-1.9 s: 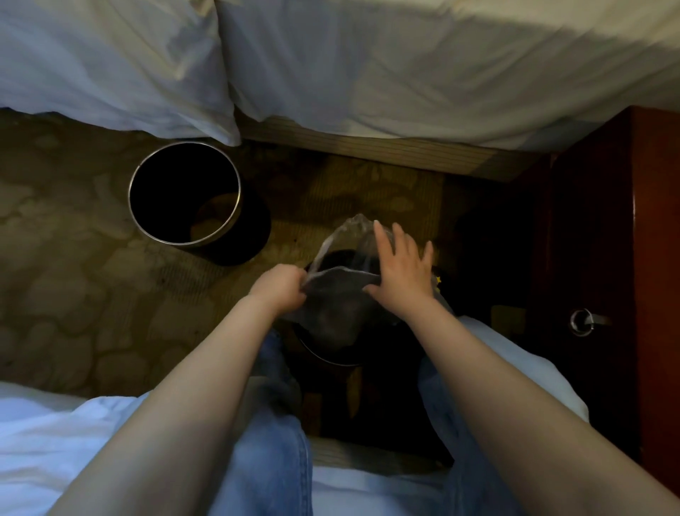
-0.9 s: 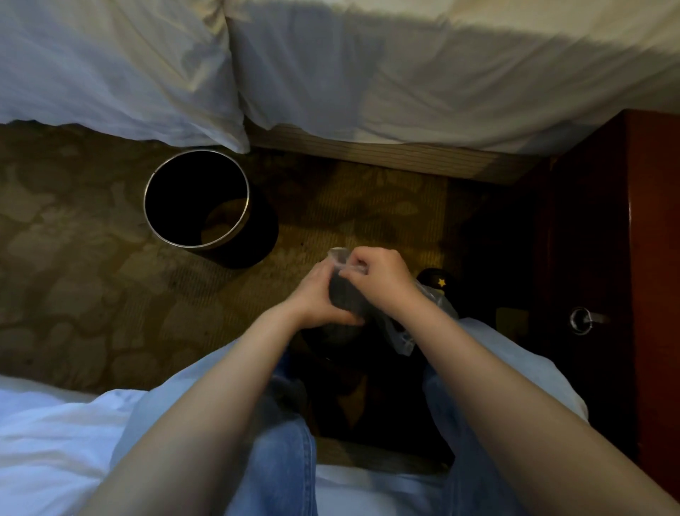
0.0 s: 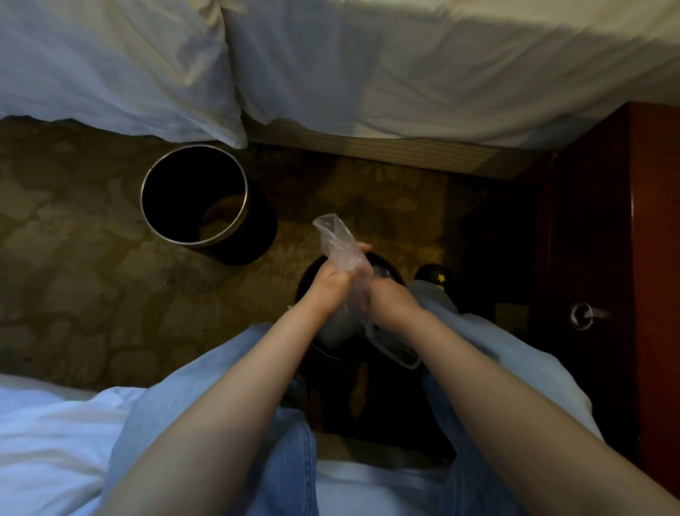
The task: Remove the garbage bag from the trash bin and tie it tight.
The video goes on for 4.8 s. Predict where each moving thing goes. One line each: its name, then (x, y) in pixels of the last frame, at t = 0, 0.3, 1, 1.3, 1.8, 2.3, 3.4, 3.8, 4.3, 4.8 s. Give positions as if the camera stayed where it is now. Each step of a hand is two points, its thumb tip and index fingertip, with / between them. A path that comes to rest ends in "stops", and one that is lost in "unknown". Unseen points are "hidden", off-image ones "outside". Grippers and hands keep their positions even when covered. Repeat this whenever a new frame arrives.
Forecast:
clear plastic bag with trash: (346, 298) (343, 300) (353, 305) (353, 307) (366, 301) (357, 323) (355, 311) (353, 308) (343, 311) (348, 314)
left hand: (365, 262)/(373, 261) (336, 252)/(337, 266) (335, 277)/(326, 269) (339, 282)/(340, 284) (358, 289)/(366, 281) (379, 296)/(367, 265) (358, 285)/(350, 286) (351, 279)/(346, 276) (346, 273)/(342, 272) (354, 284)/(345, 274)
right hand: (358, 298)/(360, 295) (379, 294)/(378, 283) (368, 263)/(371, 264) (342, 265)/(351, 252) (371, 260)/(380, 256) (356, 255)/(356, 256) (366, 271)/(366, 273) (363, 267)/(369, 275) (351, 292)/(358, 298) (363, 296)/(351, 264)

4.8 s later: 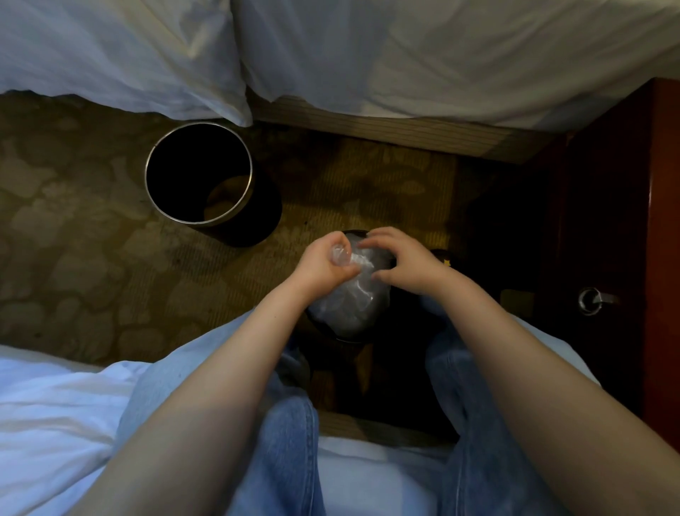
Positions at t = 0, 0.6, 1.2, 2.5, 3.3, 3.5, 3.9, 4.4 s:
clear plastic bag with trash: (353, 295) (353, 296) (361, 291) (357, 285) (367, 283) stops
left hand: (360, 265)/(351, 255) (362, 263)/(357, 256) (350, 270)/(354, 265) (341, 274)/(336, 267) (344, 265)/(344, 261) (346, 266)/(345, 262) (352, 269)/(350, 265) (351, 272)/(350, 267)
right hand: (368, 277)/(357, 246) (376, 252)/(387, 260) (381, 262)/(357, 242) (374, 256)/(376, 259) (376, 241)/(377, 241) (375, 245)/(370, 251) (365, 269)/(372, 259) (362, 274)/(367, 272)

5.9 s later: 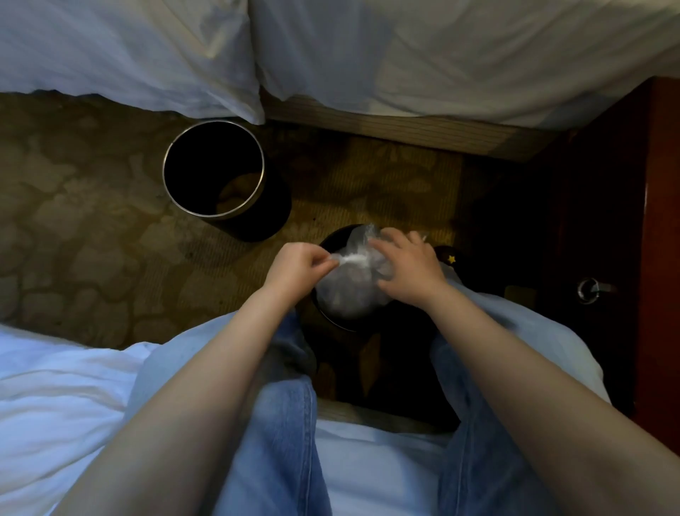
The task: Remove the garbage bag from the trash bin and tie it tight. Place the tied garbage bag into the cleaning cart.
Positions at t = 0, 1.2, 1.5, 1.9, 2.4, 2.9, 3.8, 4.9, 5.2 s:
clear plastic bag with trash: (356, 279) (325, 171) (329, 175) (327, 177) (327, 177) hidden hidden hidden hidden
left hand: (335, 262)/(334, 264) (303, 163)/(298, 152) (303, 165)/(294, 152) (205, 73)/(205, 74) outside unknown
right hand: (375, 278)/(370, 236) (349, 155)/(347, 145) (342, 160)/(345, 148) (241, 52)/(252, 55) unknown

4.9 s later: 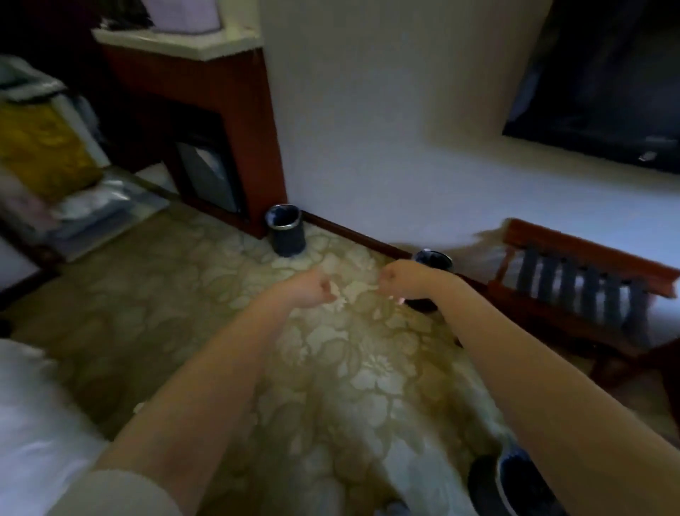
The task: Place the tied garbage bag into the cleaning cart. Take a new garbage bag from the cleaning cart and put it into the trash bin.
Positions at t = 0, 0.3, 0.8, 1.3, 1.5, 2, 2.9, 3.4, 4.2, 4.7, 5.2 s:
empty translucent plastic bag: hidden hidden outside outside outside outside outside outside (33, 214) (107, 254) (163, 374)
left hand: (335, 296)/(330, 294) (219, 240)/(216, 242) (127, 156)/(126, 159) (60, 115)/(59, 121) (21, 101)/(19, 107) outside outside outside (15, 171)/(26, 165) (79, 195)/(98, 210) (108, 321)/(117, 337)
right hand: (374, 290)/(380, 294) (257, 220)/(260, 223) (148, 145)/(149, 146) (80, 102)/(83, 108) (44, 96)/(45, 99) (5, 88)/(9, 91) outside outside outside (78, 200)/(68, 198) (102, 329)/(92, 326)

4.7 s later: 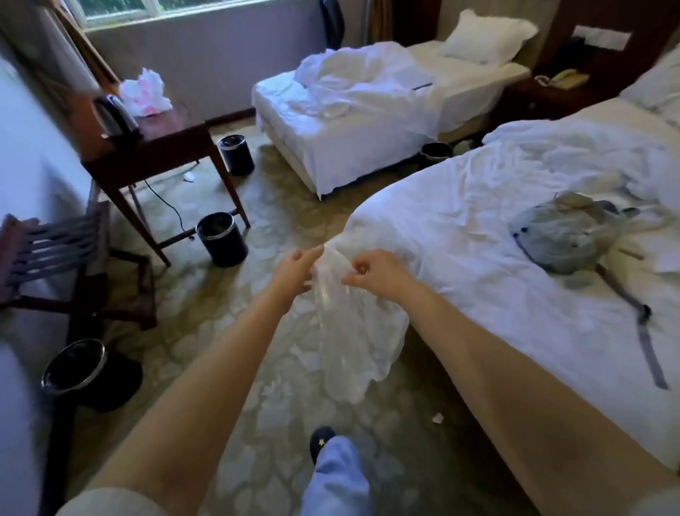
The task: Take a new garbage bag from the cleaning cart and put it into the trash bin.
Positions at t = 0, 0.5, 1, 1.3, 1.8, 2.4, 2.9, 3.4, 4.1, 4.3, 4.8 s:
empty translucent plastic bag: (357, 317) (324, 204) (290, 137) (311, 116) (381, 107) (458, 94) (515, 73) (509, 61) (496, 66) (493, 72) (498, 96)
left hand: (326, 247)/(321, 260) (313, 146)/(315, 151) (289, 101)/(292, 93) (315, 79)/(316, 75) (393, 64)/(397, 63) (471, 46)/(472, 47) (521, 31)/(523, 33) (511, 30)/(508, 33) (501, 41)/(500, 42) (503, 47)/(503, 48) (512, 83)/(514, 81)
right hand: (340, 275)/(351, 280) (327, 168)/(330, 166) (294, 92)/(297, 96) (322, 80)/(324, 81) (388, 61)/(395, 67) (473, 55)/(478, 55) (525, 39)/(528, 38) (524, 30)/(525, 28) (510, 39)/(513, 35) (507, 45)/(509, 44) (514, 79)/(514, 79)

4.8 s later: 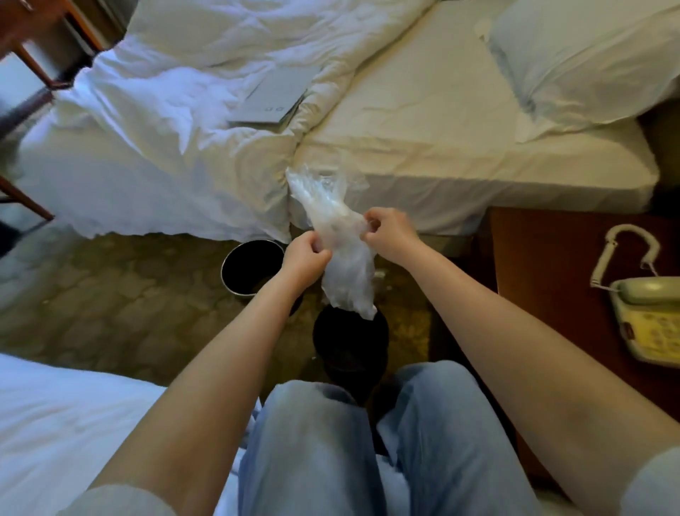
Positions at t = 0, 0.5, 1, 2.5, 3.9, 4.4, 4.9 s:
empty translucent plastic bag: (342, 247) (341, 283) (337, 285) (348, 305) (356, 310) (358, 321) (351, 323)
left hand: (327, 251)/(324, 252) (333, 304)/(333, 295) (320, 309)/(322, 307) (307, 301)/(284, 311) (320, 308)/(306, 292) (327, 349)/(327, 348) (337, 311)/(339, 309)
right hand: (365, 233)/(362, 235) (366, 287)/(361, 286) (366, 298)/(365, 299) (380, 293)/(377, 293) (393, 300)/(394, 307) (400, 300)/(402, 305) (358, 306)/(354, 306)

